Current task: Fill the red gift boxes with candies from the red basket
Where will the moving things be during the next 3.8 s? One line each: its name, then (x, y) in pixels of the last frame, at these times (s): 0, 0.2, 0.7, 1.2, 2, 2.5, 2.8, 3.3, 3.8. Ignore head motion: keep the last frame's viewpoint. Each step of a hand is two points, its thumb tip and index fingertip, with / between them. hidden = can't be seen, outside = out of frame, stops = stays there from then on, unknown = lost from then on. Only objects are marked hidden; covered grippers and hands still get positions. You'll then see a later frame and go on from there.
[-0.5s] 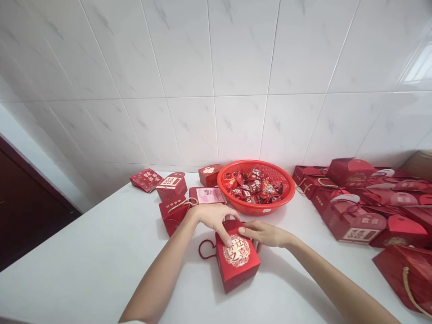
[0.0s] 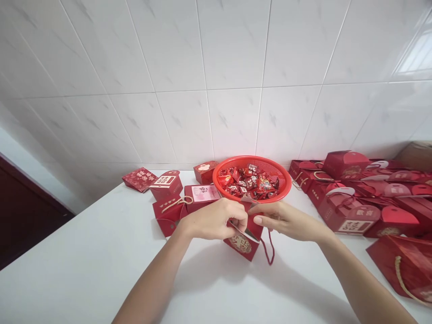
red gift box with red cord handles: (244, 234) (249, 240) (235, 244) (231, 245) (239, 239) stops
handful of red wrapped candies: hidden hidden hidden hidden hidden hidden hidden (269, 167) (285, 168)
left hand: (233, 231)/(239, 239) (240, 241)/(240, 246) (239, 230)/(232, 241) (229, 235)/(222, 238) (249, 183)/(251, 183) (257, 179)/(255, 178) (273, 173)/(271, 171) (273, 167)/(272, 164) (279, 169)/(285, 157)
right hand: (253, 217)/(254, 228) (252, 222)/(261, 232) (247, 230)/(245, 236) (234, 242)/(239, 234) (277, 204)/(269, 198) (307, 178)/(299, 180) (305, 179)/(296, 181) (298, 175)/(291, 173) (284, 164)/(278, 166)

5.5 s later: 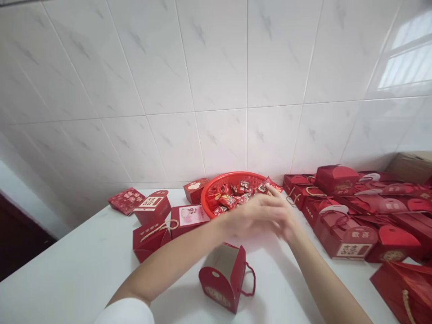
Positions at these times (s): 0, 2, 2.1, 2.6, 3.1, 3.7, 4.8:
handful of red wrapped candies: hidden hidden (269, 192) (269, 190) (267, 191) (267, 190) (235, 228)
left hand: (282, 211)/(289, 225) (289, 235)/(284, 240) (261, 216)/(257, 220) (236, 223)/(241, 217) (237, 191)/(241, 188) (236, 187)/(240, 184) (219, 249)/(231, 229)

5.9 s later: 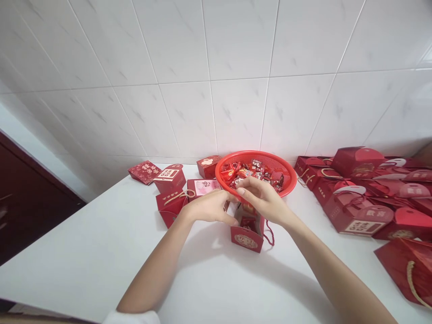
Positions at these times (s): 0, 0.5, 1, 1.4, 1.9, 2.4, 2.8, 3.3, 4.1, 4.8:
red gift box with red cord handles: (247, 229) (248, 230) (248, 229) (247, 228) (242, 232) (241, 232) (240, 232) (241, 232) (239, 224) (251, 220)
left hand: (239, 225)/(238, 213) (239, 230)/(241, 214) (254, 228)/(257, 227) (246, 221)/(259, 203) (243, 221)/(253, 201) (241, 239)/(249, 212) (235, 225)/(242, 209) (238, 230)/(240, 217) (249, 213)/(258, 196) (262, 234)/(265, 180)
right hand: (239, 189)/(239, 193) (256, 212)/(267, 224) (263, 208)/(252, 211) (270, 211)/(250, 214) (257, 217)/(246, 211) (257, 215)/(256, 213) (255, 222)/(259, 224) unknown

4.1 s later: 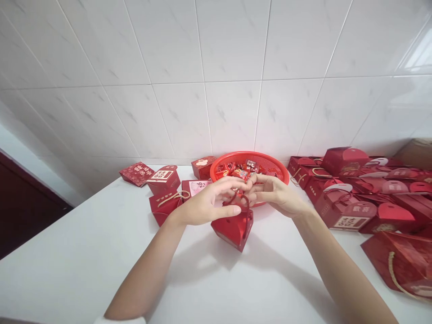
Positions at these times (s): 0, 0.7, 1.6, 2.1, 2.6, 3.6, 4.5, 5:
red gift box with red cord handles: (233, 223) (245, 219) (364, 250) (383, 253) (381, 242) (370, 242) stops
red gift box with gold rope handles: (165, 208) (165, 208) (165, 208) (165, 208) (165, 208) (165, 208) (185, 231) (215, 290)
left hand: (243, 211)/(251, 194) (254, 231)/(257, 179) (249, 223)/(260, 198) (250, 221)/(259, 202) (253, 228)/(262, 206) (187, 164)/(185, 155) (193, 212)/(194, 199) (238, 254)/(242, 232)
right hand: (249, 199)/(249, 192) (248, 197)/(243, 188) (390, 218)/(395, 217) outside (367, 250)/outside (295, 214)/(296, 205) (249, 252)/(244, 242) (243, 323)/(234, 258)

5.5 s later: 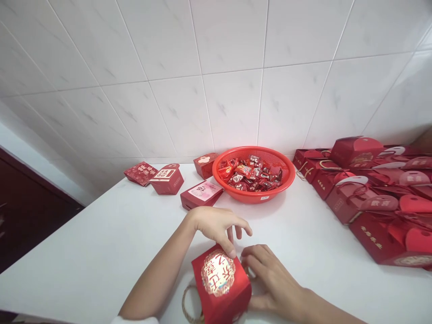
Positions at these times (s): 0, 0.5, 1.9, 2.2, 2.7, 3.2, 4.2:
red gift box with gold rope handles: (221, 283) (235, 256) (267, 225) (258, 235) (257, 247) (258, 251) (254, 240)
left hand: (243, 270)/(251, 238) (263, 261)/(270, 222) (259, 225)/(274, 202) (248, 204)/(262, 193) (254, 212)/(267, 215) (253, 214)/(269, 220) (250, 213)/(255, 209)
right hand: (239, 301)/(240, 272) (265, 236)/(274, 256) (308, 209)/(285, 210) (294, 211)/(279, 204) (268, 248)/(260, 239) (273, 261)/(258, 253) (272, 232)/(270, 213)

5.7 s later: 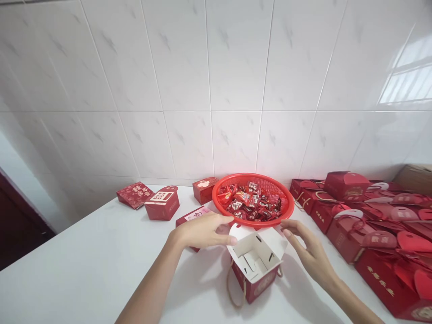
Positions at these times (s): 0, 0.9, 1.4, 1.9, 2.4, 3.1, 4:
small bunch of red wrapped candies: hidden (252, 206) (254, 193) (257, 189) (262, 182) (254, 188) (274, 181)
left hand: (237, 235)/(237, 224) (250, 218)/(247, 212) (252, 192)/(244, 196) (255, 190)/(250, 194) (253, 194)/(252, 193) (249, 195)/(250, 186) (248, 209)/(252, 209)
right hand: (285, 229)/(279, 224) (255, 213)/(250, 206) (257, 190)/(255, 187) (257, 190)/(257, 183) (260, 184)/(260, 182) (257, 185)/(259, 184) (276, 177)/(280, 176)

